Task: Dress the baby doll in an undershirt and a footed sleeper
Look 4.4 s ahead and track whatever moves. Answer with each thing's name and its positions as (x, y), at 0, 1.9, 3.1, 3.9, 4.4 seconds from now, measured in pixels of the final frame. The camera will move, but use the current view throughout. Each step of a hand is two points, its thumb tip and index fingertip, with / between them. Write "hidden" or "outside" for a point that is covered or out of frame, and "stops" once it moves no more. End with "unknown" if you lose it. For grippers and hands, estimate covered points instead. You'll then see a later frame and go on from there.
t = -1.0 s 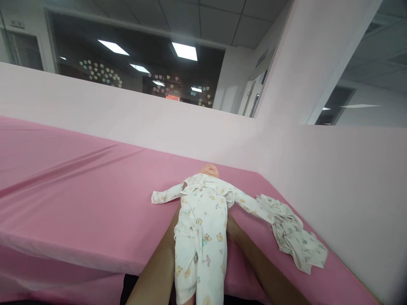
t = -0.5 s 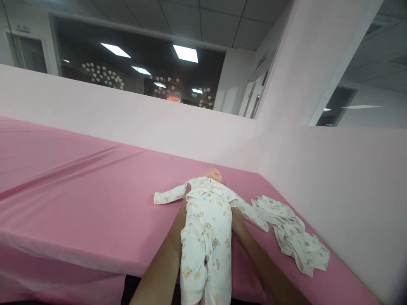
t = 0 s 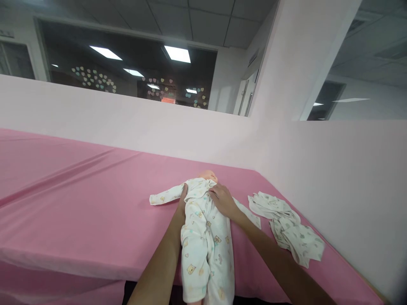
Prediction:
bear-print baby shirt: (202, 191) (208, 195) (210, 201) stops
bear-print baby pants: (207, 250) (207, 254) (206, 259) stops
right hand: (211, 192)/(208, 194) (229, 213)/(225, 207) (232, 239)/(233, 248) (240, 250)/(235, 248) (238, 251)/(235, 255)

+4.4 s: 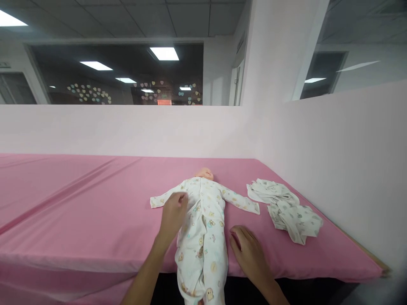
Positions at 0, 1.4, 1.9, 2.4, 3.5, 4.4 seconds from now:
left hand: (187, 194)/(189, 198) (208, 181)/(206, 182) (203, 187)/(198, 182) unknown

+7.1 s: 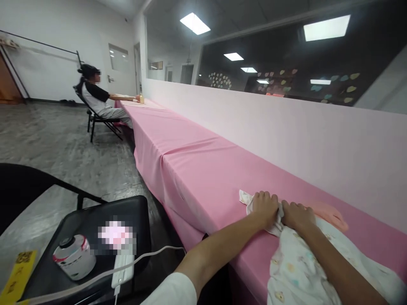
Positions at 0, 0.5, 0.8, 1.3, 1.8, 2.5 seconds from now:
baby doll: (318, 250) (323, 253) (327, 256) (309, 247) (315, 252) (307, 252)
bear-print baby shirt: (270, 219) (273, 219) (274, 218) (367, 288) (383, 304) outside
left hand: (276, 211)/(274, 200) (260, 197)/(255, 192) (256, 197)/(254, 193) (272, 209)/(268, 211) (293, 218)/(285, 219) (373, 282)/(375, 279)

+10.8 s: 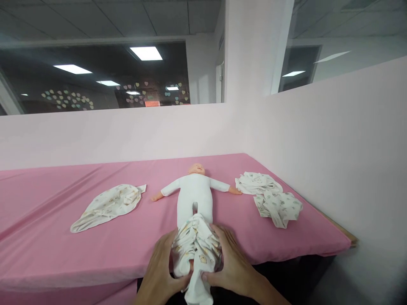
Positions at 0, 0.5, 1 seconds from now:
bear-print baby pants: (196, 250) (197, 262) (185, 282)
left hand: (188, 262)/(177, 229) (183, 261)/(180, 245) (137, 266)/(144, 261)
right hand: (208, 280)/(209, 224) (214, 257)/(209, 235) (247, 295)/(219, 240)

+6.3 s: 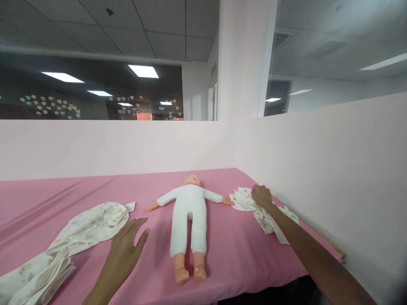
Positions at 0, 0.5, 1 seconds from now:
white baby undershirt: (248, 199) (247, 185) (208, 203)
left hand: (148, 229)/(147, 218) (166, 230)/(168, 220) (203, 201)/(199, 190)
right hand: (251, 192)/(252, 192) (254, 174)/(251, 175) (210, 180)/(211, 181)

